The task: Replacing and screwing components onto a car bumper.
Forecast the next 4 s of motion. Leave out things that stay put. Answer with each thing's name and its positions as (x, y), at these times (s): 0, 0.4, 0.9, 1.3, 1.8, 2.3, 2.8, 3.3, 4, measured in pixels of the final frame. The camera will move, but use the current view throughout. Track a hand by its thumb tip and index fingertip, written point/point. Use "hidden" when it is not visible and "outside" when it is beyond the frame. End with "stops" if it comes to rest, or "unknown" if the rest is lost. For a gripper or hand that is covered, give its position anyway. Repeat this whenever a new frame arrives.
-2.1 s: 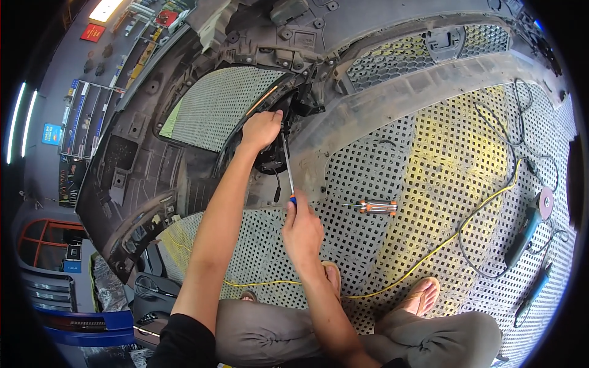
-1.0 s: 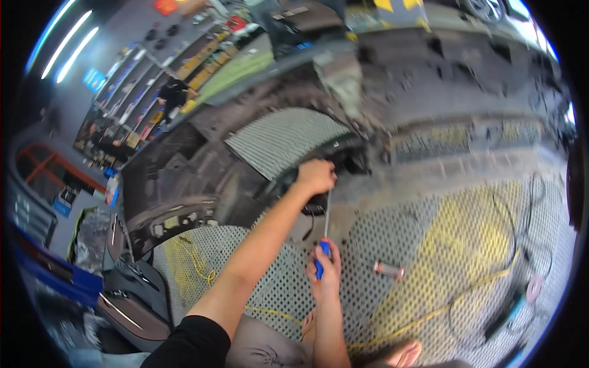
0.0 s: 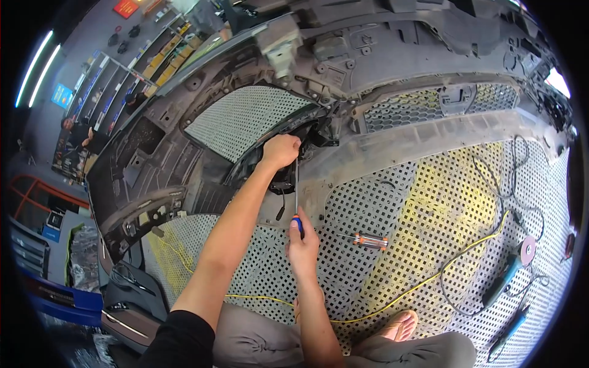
long screwdriver with blue and orange handle: (297, 204) (296, 203) (292, 212) (295, 213) (353, 237) (356, 247) stops
left hand: (296, 146)/(296, 148) (299, 145)/(297, 146) (300, 146)/(298, 144) (300, 143)/(297, 142) (281, 230)/(292, 234) (282, 177)/(299, 187) (272, 179)/(294, 186) (296, 254)/(322, 256) (293, 254)/(306, 252)
right hand: (295, 224)/(306, 208) (292, 224)/(302, 207) (291, 221)/(289, 211) (295, 217)/(291, 212) (352, 256)/(360, 249) (356, 222)/(361, 208) (335, 200)/(338, 193) (323, 273)/(314, 268) (310, 267)/(305, 266)

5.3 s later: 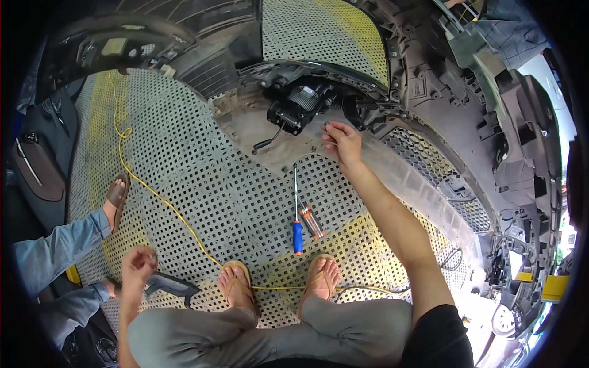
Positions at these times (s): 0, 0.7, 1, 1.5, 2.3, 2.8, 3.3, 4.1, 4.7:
left hand: (152, 266)/(151, 256) (310, 148)/(310, 143) (319, 126)/(317, 119) (317, 121)/(318, 120) (324, 115)/(320, 117) stops
right hand: (328, 127)/(328, 124) (327, 115)/(329, 113) (329, 113)/(329, 113) (328, 115)/(329, 113) (330, 116)/(331, 112) (330, 114)/(330, 112) (325, 112)/(328, 112) (328, 113)/(335, 119) (327, 112)/(331, 117)

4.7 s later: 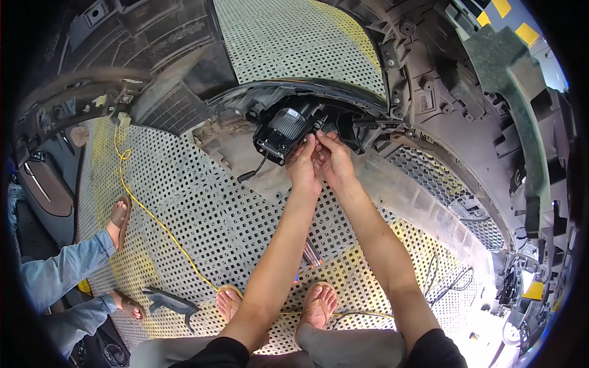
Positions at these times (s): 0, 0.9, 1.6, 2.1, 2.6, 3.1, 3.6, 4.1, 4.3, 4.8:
long screwdriver with blue and orange handle: (296, 276) (293, 254) (325, 285) (305, 215) (287, 206) (284, 204) (272, 200) (273, 201) (274, 204) (280, 199)
left hand: (313, 136)/(311, 138) (311, 135)/(312, 135) (315, 141)/(316, 138) (312, 142)/(314, 139) (310, 142)/(313, 138) (308, 140)/(315, 134) (302, 139)/(312, 135) (227, 205)/(227, 195) (310, 111)/(320, 77) (306, 126)/(321, 82)
right hand: (322, 133)/(327, 137) (292, 275)/(307, 268) (336, 307)/(331, 303) (293, 243)/(287, 243) (277, 238)/(272, 245) (277, 233)/(272, 241) (269, 220)/(260, 223) (246, 207)/(241, 215) (257, 212)/(247, 215) (256, 213)/(259, 219)

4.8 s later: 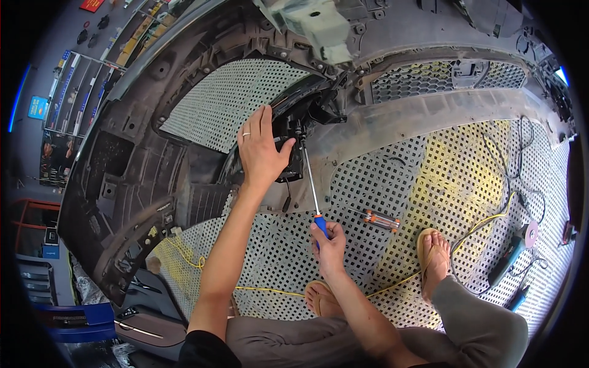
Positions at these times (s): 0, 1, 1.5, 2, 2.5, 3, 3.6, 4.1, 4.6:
right hand: (314, 225)/(322, 228) (310, 226)/(310, 229) (307, 218)/(310, 221) (320, 221)/(316, 228) (321, 217)/(304, 224) (316, 219)/(307, 223) (311, 221)/(312, 229) (322, 213)/(312, 223) (309, 218)/(303, 221)

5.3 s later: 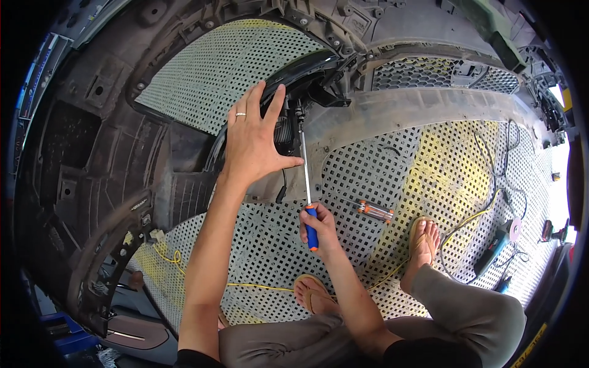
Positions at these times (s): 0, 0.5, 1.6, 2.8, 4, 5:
long screwdriver with blue and orange handle: (308, 194) (303, 194) (299, 187) (299, 190) (305, 191) (299, 198)
right hand: (301, 214)/(303, 212) (302, 206)/(297, 211) (298, 186)/(290, 199) (303, 176)/(296, 199) (310, 174)/(311, 198) (315, 157)/(319, 161)

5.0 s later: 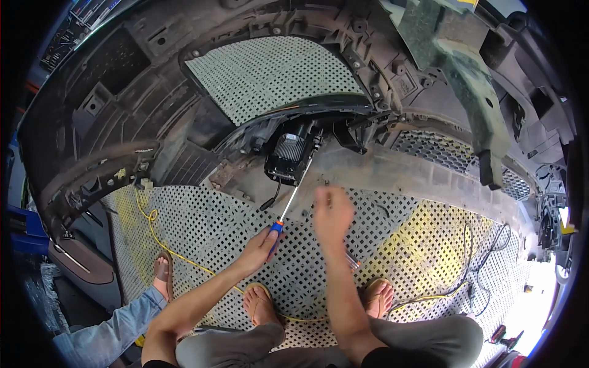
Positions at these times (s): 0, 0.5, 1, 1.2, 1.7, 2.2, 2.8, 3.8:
long screwdriver with blue and orange handle: (283, 214) (288, 212) (286, 213) (286, 214) (297, 219) (293, 216) (292, 217) (296, 214)
left hand: (277, 232)/(283, 240) (279, 233)/(284, 239) (285, 237)/(274, 235) (286, 234)/(273, 231) (296, 229)/(300, 248) (293, 221)/(295, 236) (292, 226)/(294, 232) (289, 230)/(300, 244)
right hand: (313, 185)/(316, 190) (307, 91)/(323, 99) stops

